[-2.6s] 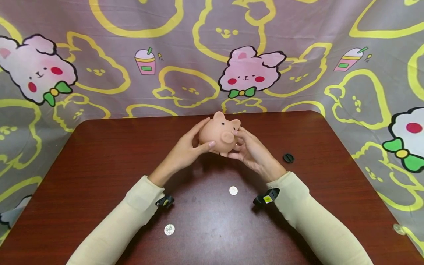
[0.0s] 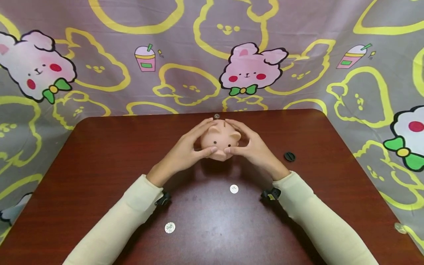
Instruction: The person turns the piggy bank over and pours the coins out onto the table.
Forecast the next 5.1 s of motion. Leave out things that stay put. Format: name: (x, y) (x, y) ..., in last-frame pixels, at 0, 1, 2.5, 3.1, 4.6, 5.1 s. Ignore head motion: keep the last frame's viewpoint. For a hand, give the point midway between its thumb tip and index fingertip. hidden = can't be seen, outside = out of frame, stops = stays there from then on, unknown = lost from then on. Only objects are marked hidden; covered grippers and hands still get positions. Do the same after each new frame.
left hand: (216, 135) (212, 133) (213, 143) (212, 135) (212, 147) (212, 147)
right hand: (224, 135) (222, 135) (220, 145) (228, 134) (221, 147) (223, 148)

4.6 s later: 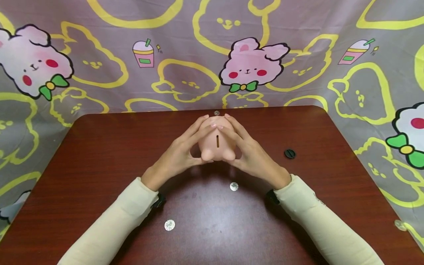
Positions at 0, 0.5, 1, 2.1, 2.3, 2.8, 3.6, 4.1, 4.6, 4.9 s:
pink piggy bank: (217, 139) (218, 140) (219, 143) (215, 145) (217, 139) (217, 137) (217, 149) (218, 152) stops
right hand: (221, 144) (223, 145) (225, 137) (220, 141) (222, 142) (223, 145) (220, 137) (222, 139) (221, 141) (221, 144)

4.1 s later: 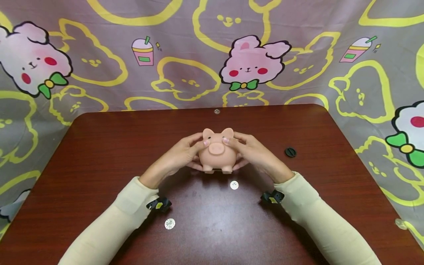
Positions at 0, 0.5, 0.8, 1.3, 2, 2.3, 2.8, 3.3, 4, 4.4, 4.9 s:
pink piggy bank: (218, 151) (217, 153) (217, 154) (220, 143) (220, 144) (214, 140) (215, 138) (217, 144) (219, 147) (220, 139) (216, 137)
left hand: (211, 139) (211, 140) (213, 143) (214, 146) (214, 143) (208, 142) (209, 139) (215, 143) (221, 142) (215, 128) (208, 133)
right hand: (222, 138) (222, 140) (221, 143) (222, 148) (224, 143) (218, 139) (220, 138) (222, 142) (225, 143) (228, 130) (225, 130)

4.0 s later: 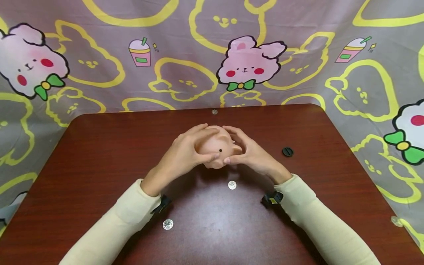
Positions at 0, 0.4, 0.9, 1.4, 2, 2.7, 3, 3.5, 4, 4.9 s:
pink piggy bank: (217, 147) (217, 139) (214, 137) (214, 134) (213, 139) (213, 150) (214, 147) (216, 144) (216, 137) (218, 149)
left hand: (219, 142) (212, 128) (206, 133) (204, 130) (206, 124) (208, 134) (207, 138) (209, 143) (205, 138) (210, 139)
right hand: (222, 142) (225, 130) (222, 130) (221, 128) (221, 133) (222, 141) (222, 139) (221, 143) (224, 142) (225, 140)

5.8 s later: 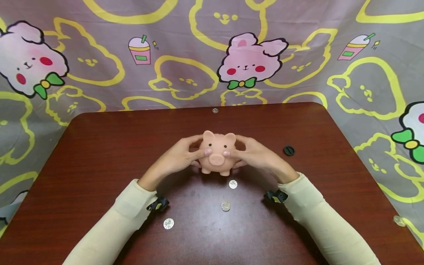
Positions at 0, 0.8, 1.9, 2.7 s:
pink piggy bank: (217, 153) (217, 130) (210, 137) (182, 130)
left hand: (211, 144) (207, 135) (204, 137) (177, 127)
right hand: (222, 146) (226, 136) (216, 136) (188, 126)

